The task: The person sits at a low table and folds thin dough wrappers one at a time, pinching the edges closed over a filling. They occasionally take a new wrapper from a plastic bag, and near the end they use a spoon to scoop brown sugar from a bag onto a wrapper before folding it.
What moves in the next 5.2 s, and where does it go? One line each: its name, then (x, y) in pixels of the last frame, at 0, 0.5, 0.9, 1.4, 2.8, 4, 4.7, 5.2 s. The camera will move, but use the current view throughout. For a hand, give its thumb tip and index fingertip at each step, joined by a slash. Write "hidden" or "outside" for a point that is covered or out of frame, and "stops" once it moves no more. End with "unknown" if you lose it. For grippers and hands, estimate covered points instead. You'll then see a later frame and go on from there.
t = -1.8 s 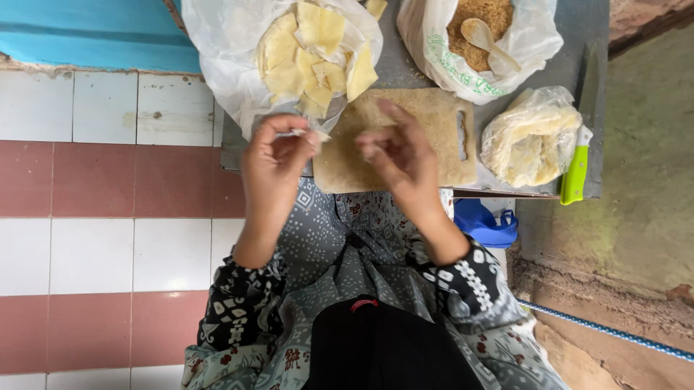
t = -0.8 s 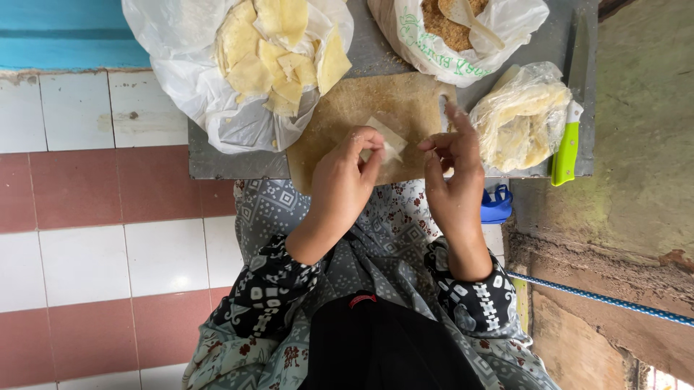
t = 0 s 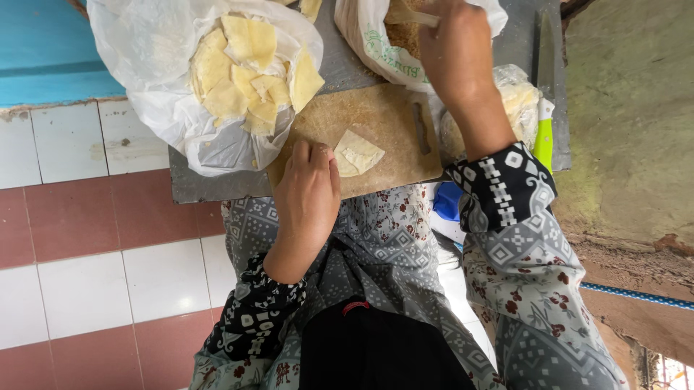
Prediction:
pale plastic spoon: (414, 15) (415, 7) (442, 6) (401, 144) hidden (442, 15) stops
left hand: (333, 160)/(325, 159) (337, 158)/(331, 145) (339, 161)/(332, 143) (343, 162)/(333, 138) (354, 161)/(342, 129) (358, 169)/(356, 159) (349, 169)/(352, 158) (353, 164)/(348, 158)
right hand: (436, 29)/(429, 12) (447, 2)/(446, 5) outside (448, 135)/(457, 98) (452, 47)/outside (375, 165)/(378, 113) (372, 161)/(397, 102) (367, 160)/(381, 97)

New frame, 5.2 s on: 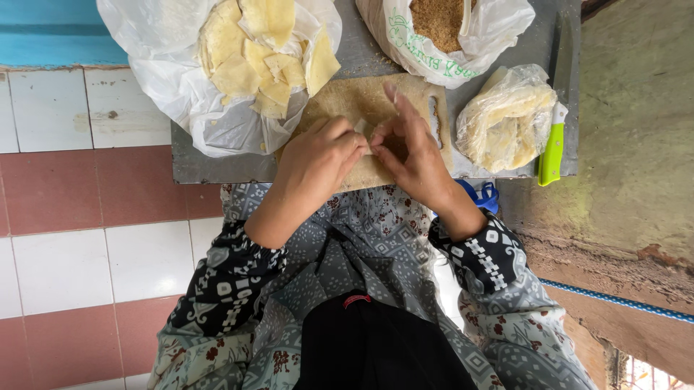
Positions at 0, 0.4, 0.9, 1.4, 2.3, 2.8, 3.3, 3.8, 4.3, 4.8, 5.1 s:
thin dough wrapper: (364, 136) (363, 135) (363, 138) (367, 136) (352, 119) hidden hidden hidden hidden hidden hidden
thin dough wrapper: hidden hidden hidden hidden hidden hidden hidden (265, 70) (314, 129) (364, 143) (353, 147)
left hand: (363, 153)/(359, 147) (357, 141)/(350, 140) (358, 149)/(359, 136) (362, 148)/(364, 119) (320, 114)/(297, 63) (213, 111)/(166, 71) (217, 113)/(191, 82) (234, 104)/(239, 88) (304, 126)/(299, 106) (348, 148)/(340, 115) (291, 82)/(281, 63)
right hand: (376, 150)/(396, 87) (374, 145)/(398, 76) (372, 145)/(396, 74) (369, 146)/(381, 86) (367, 124)/(383, 67) (328, 85)/(332, 17) (233, 46)/outside (266, 56)/outside (332, 128)/(364, 55) (378, 149)/(411, 93) (389, 142)/(425, 91)

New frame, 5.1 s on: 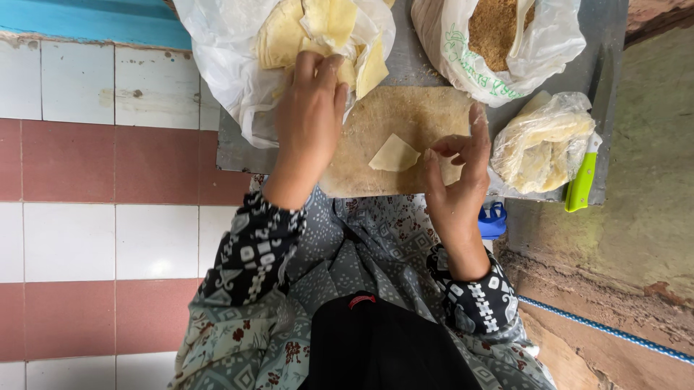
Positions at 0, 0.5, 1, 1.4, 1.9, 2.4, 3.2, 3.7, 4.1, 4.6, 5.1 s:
pale plastic spoon: (520, 22) (520, 22) (520, 22) (520, 22) (520, 22) hidden hidden hidden hidden hidden (484, 19)
small dough wrapper scrap: (338, 74) (333, 112) (372, 163) (303, 133) (346, 171) hidden hidden hidden hidden hidden hidden
left hand: (344, 85)/(338, 65) (317, 97)/(324, 90) (361, 164)/(360, 145) (293, 139)/(291, 127) (340, 167)/(342, 158) (407, 153)/(408, 144) (385, 156)/(380, 145) (427, 145)/(420, 147) (400, 145)/(394, 145) (381, 156)/(377, 155) (381, 155)/(376, 153)
right hand: (432, 156)/(481, 110) (386, 123)/(423, 59) (395, 155)/(421, 96) (400, 154)/(410, 108) (402, 131)/(398, 99) (524, 204)/(527, 167) (428, 180)/(405, 140) (519, 121)/(518, 87) (515, 42)/(524, 42) (539, 20)/(542, 25) (528, 1)/(518, 13)

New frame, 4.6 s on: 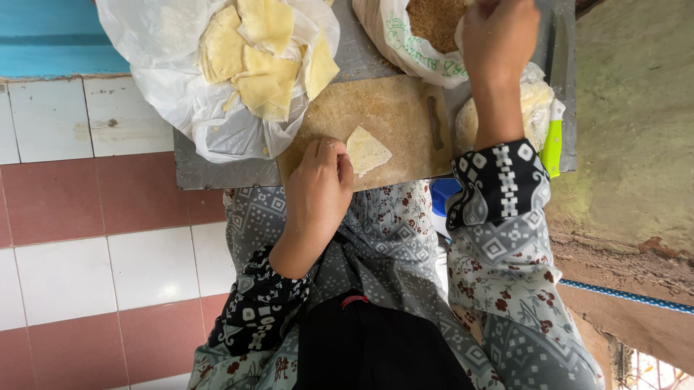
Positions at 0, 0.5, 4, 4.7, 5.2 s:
pale plastic spoon: hidden (427, 3) hidden (453, 77) (391, 161)
left hand: (343, 154)/(339, 154) (344, 153)/(338, 152) (346, 155)/(340, 152) (346, 159)/(340, 152) (348, 163)/(341, 138)
right hand: outside/(485, 0) outside unknown

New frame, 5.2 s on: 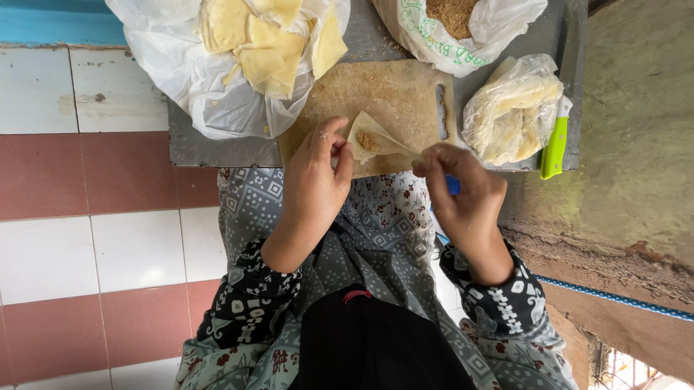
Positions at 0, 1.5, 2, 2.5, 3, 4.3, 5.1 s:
pale plastic spoon: (394, 146) outside stops
left hand: (348, 147)/(342, 120) (362, 146)/(356, 142) (361, 148)/(359, 132) (356, 157)/(357, 145) (362, 156)/(360, 148) (357, 133)/(350, 129) (343, 149)/(345, 117)
right hand: (431, 158)/(433, 152) (388, 137)/(391, 125) (372, 140)/(386, 116) (383, 165)/(375, 146) (376, 146)/(398, 118) (374, 134)/(387, 98) (385, 140)/(380, 116)

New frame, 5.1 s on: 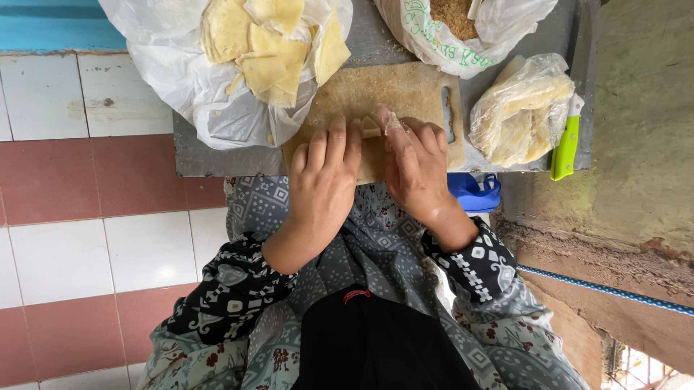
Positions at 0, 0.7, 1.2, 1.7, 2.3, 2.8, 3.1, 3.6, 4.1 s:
thin dough wrapper: (370, 129) (361, 114) (314, 107) hidden hidden hidden hidden hidden hidden
thin dough wrapper: hidden hidden hidden hidden (253, 79) (290, 116) (298, 110) (345, 153) (385, 140)
left hand: (347, 154)/(348, 122) (282, 132)/(269, 88) (222, 123)/(186, 83) (206, 123)/(177, 90) (257, 82)/(257, 63) (261, 96)/(259, 77) (298, 115)/(301, 106) (355, 169)/(353, 133) (369, 139)/(369, 113)
right hand: (389, 144)/(383, 121) (394, 139)/(382, 76) (330, 113)/(330, 46) outside (278, 73)/outside (302, 106)/(292, 26) (322, 107)/(334, 32) (362, 140)/(382, 77) (408, 143)/(425, 106)

